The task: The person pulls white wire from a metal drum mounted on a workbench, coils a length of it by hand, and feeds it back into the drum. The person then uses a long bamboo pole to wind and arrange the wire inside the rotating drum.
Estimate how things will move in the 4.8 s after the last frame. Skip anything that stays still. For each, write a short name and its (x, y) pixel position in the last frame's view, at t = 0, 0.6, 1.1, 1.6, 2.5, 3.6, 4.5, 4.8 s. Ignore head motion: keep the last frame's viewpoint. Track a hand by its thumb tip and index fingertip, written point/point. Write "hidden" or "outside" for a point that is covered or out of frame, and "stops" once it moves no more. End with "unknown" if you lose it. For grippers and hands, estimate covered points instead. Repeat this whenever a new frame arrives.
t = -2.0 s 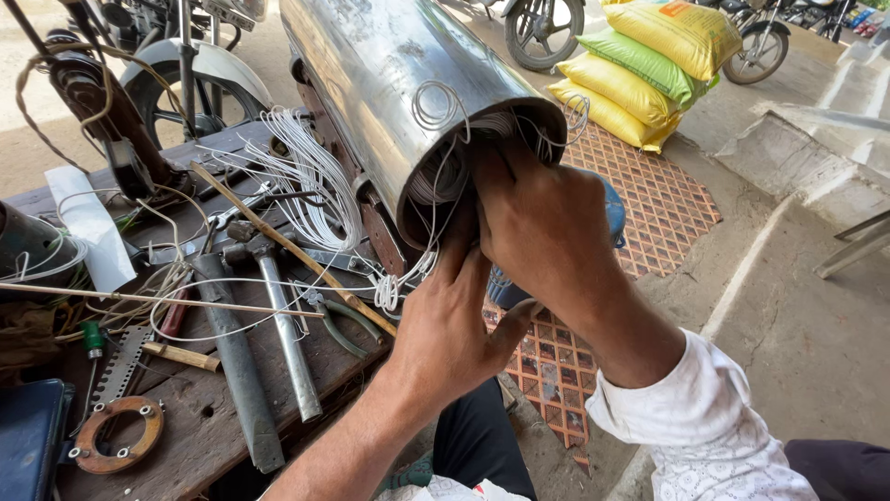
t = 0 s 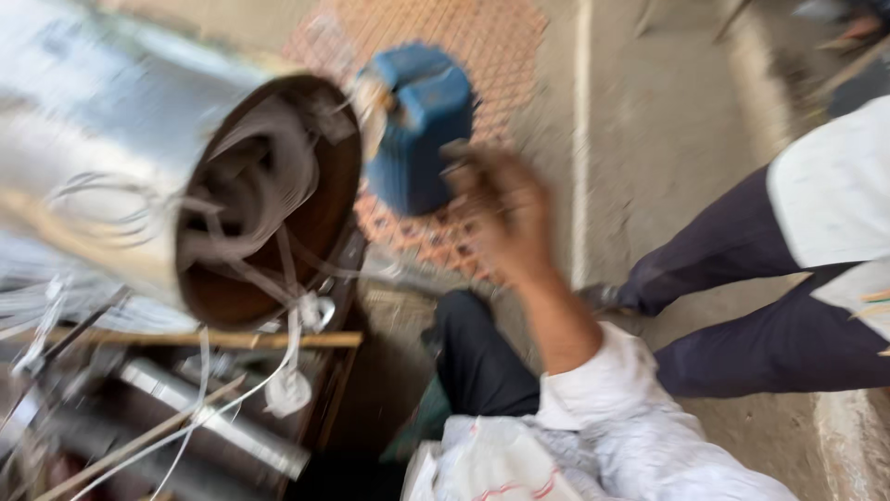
coil of white wire: (42, 285) (42, 285) (42, 285) (42, 285) outside (549, 393) (518, 376) (532, 364)
flat metal strip tool: hidden (561, 295) (537, 276) (511, 279) (525, 319) hidden hidden hidden
right hand: (469, 179)/(462, 154) (540, 293)/(538, 286) (506, 280)/(498, 266) (527, 293)/(520, 282) (507, 334)/(498, 317) (486, 253)/(488, 234) (435, 243)/(435, 223) (441, 235)/(440, 218)

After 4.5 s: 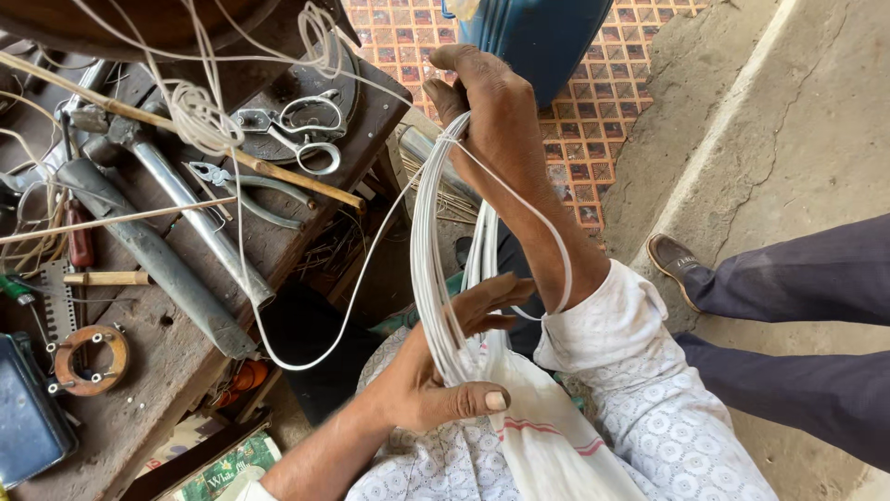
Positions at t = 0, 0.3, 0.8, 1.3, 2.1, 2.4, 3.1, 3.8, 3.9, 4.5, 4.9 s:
coil of white wire: (452, 257) (477, 252) (471, 240) (482, 236) (425, 298) (394, 336) (584, 296) (651, 288) (697, 257) (664, 239) (732, 214)
left hand: (504, 403)/(509, 276) (531, 388)/(561, 260) (496, 323)/(517, 232) (530, 375)/(563, 269) (417, 419)/(416, 408) (369, 440)/(371, 423) (143, 200)/(65, 134) (273, 161)/(164, 54) (297, 115)/outside (239, 144)/(0, 1) (59, 109)/outside
right hand: (428, 83)/(436, 57) (441, 78)/(448, 57) (453, 54)/(462, 18) (429, 64)/(434, 52) (446, 119)/(456, 69) (400, 207)/(405, 156) (410, 210)/(362, 186) (458, 193)/(388, 166) (503, 155)/(425, 156) (463, 215)/(365, 266) (595, 173)/(483, 205)

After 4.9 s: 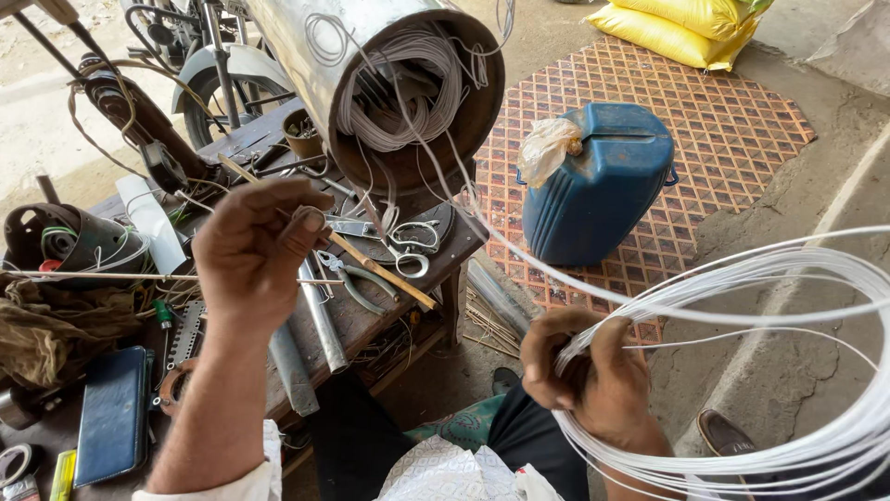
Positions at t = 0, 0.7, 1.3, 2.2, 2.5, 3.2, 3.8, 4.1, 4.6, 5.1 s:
coil of white wire: (730, 362) (733, 351) (696, 330) (357, 273) (325, 260) (365, 329) (371, 315) (387, 321) (435, 333) (453, 291)
left hand: (313, 217)/(301, 192) (477, 319)/(462, 282) (419, 405)/(360, 274) (305, 299)/(308, 256) (228, 283)/(271, 218) (310, 413)/(314, 363) (294, 386)/(309, 318) (328, 403)/(348, 336) (381, 371)/(377, 309) (460, 326)/(436, 273)
right hand: (631, 317)/(544, 324) (667, 282)/(570, 290) (572, 251)/(534, 238) (528, 379)/(486, 259) (551, 117)/(574, 69) (427, 86)/(470, 51) (428, 138)/(435, 126) (612, 342)/(584, 194) (546, 321)/(548, 250) (606, 300)/(596, 186)

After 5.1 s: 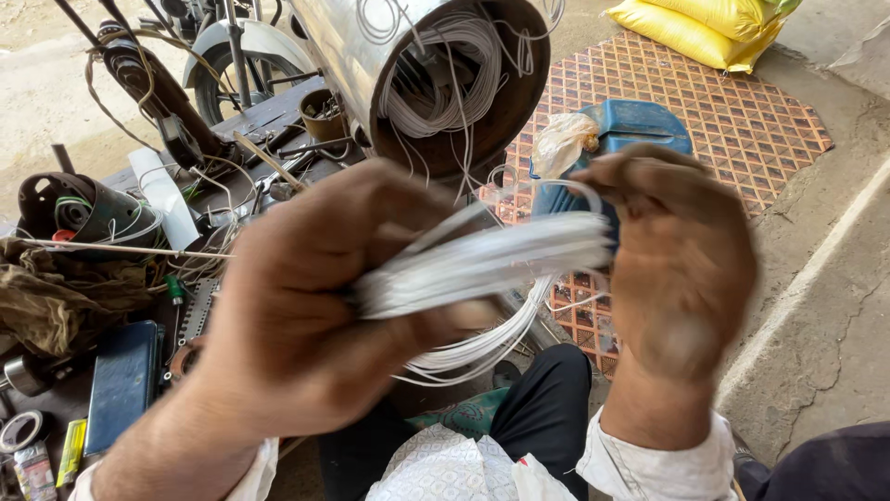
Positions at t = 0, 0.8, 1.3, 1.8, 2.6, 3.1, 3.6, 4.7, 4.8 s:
coil of white wire: (480, 278) (674, 319) (703, 376) (631, 318) (570, 311) (536, 305) (511, 356) (481, 279) (473, 260)
left hand: (490, 312)/(467, 260) (551, 294)/(523, 213) (620, 310)/(599, 270) (605, 347)/(561, 317) (480, 429)/(540, 303) (413, 327)/(431, 259) (474, 354)/(524, 294) (401, 142)/(430, 109) (372, 142)/(404, 108)
right hand: (629, 294)/(624, 181) (751, 168)/(755, 125) (475, 369)/(458, 385) (620, 314)/(661, 262) (674, 254)/(694, 210) (628, 258)/(660, 200) (488, 300)/(499, 231) (604, 220)/(626, 171) (720, 197)/(736, 153)

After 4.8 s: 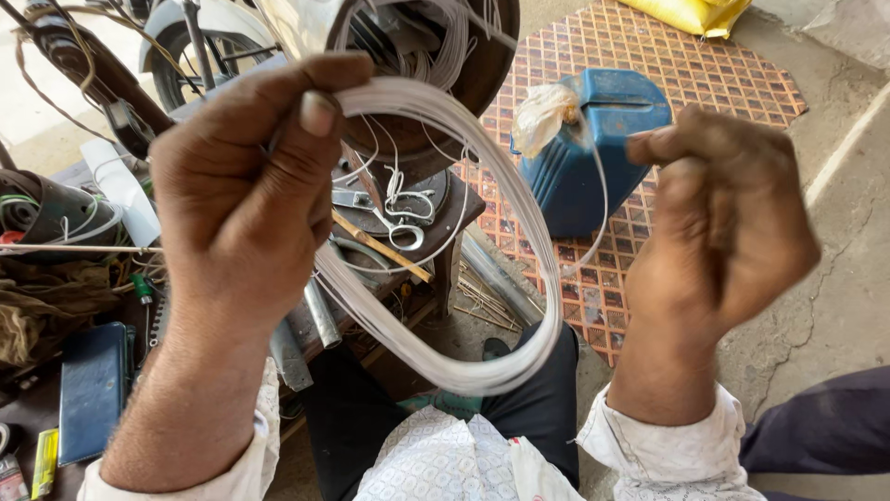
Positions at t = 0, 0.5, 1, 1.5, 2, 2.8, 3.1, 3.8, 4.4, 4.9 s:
coil of white wire: (431, 237) (449, 251) (483, 317) (424, 299) (432, 350) (462, 317) (460, 343) (480, 311) (463, 269) (459, 256)
left hand: (318, 123)/(349, 86) (329, 166)/(360, 129) (423, 240)/(442, 205) (307, 214)/(334, 171) (413, 248)/(418, 243) (468, 278)/(439, 224) (475, 267)/(465, 226) (459, 404)/(498, 268) (495, 426)/(523, 245) (277, 205)/(477, 189)
right hand: (665, 161)/(677, 117) (555, 273)/(548, 248) (547, 246)/(541, 215) (608, 266)/(649, 225) (451, 247)/(452, 207) (503, 248)/(488, 223) (508, 250)/(486, 243) (517, 201)/(501, 175) (501, 394)/(585, 235) (512, 324)/(608, 262)

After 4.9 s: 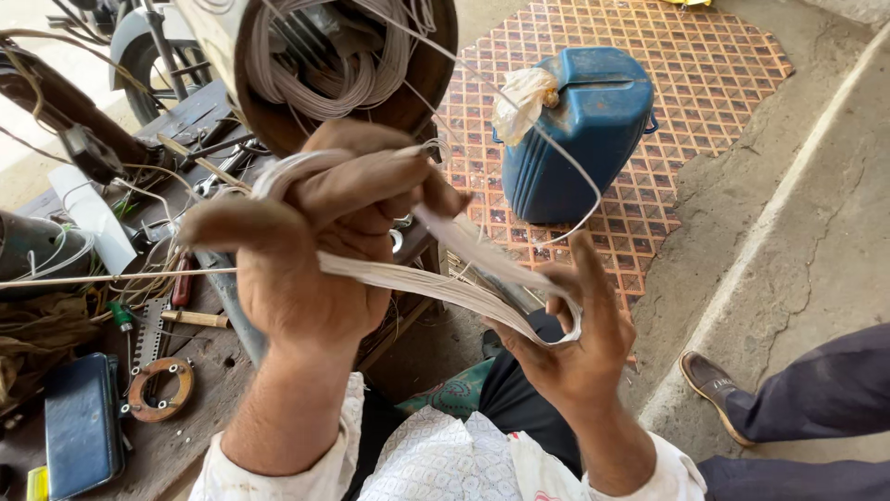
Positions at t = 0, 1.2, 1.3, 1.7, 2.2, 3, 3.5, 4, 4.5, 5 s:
coil of white wire: (417, 250) (468, 283) (470, 286) (482, 297) (463, 309) (493, 286) (477, 284) (499, 283) (446, 294) (420, 313)
shiny metal drum: (331, 63) (331, 63) (331, 63) (331, 63) (331, 63) (331, 63) (331, 63) (342, 26) (276, 36) (281, 20)
left hand: (192, 215)/(413, 180) (341, 76)/(456, 72) (342, 74)/(454, 70) (321, 74)/(441, 78) (300, 93)/(428, 101) (321, 139)/(405, 173) (297, 192)/(348, 200) (280, 69)/outside (180, 123)/(113, 9) (308, 181)/(233, 155)
right hand: (489, 314)/(577, 243) (484, 373)/(460, 307) (501, 386)/(475, 327) (514, 211)/(523, 181) (476, 272)/(450, 251) (444, 191)/(454, 173) (424, 156)/(434, 133) (485, 130)/(487, 111) (423, 130)/(420, 109) (431, 176)/(435, 150)

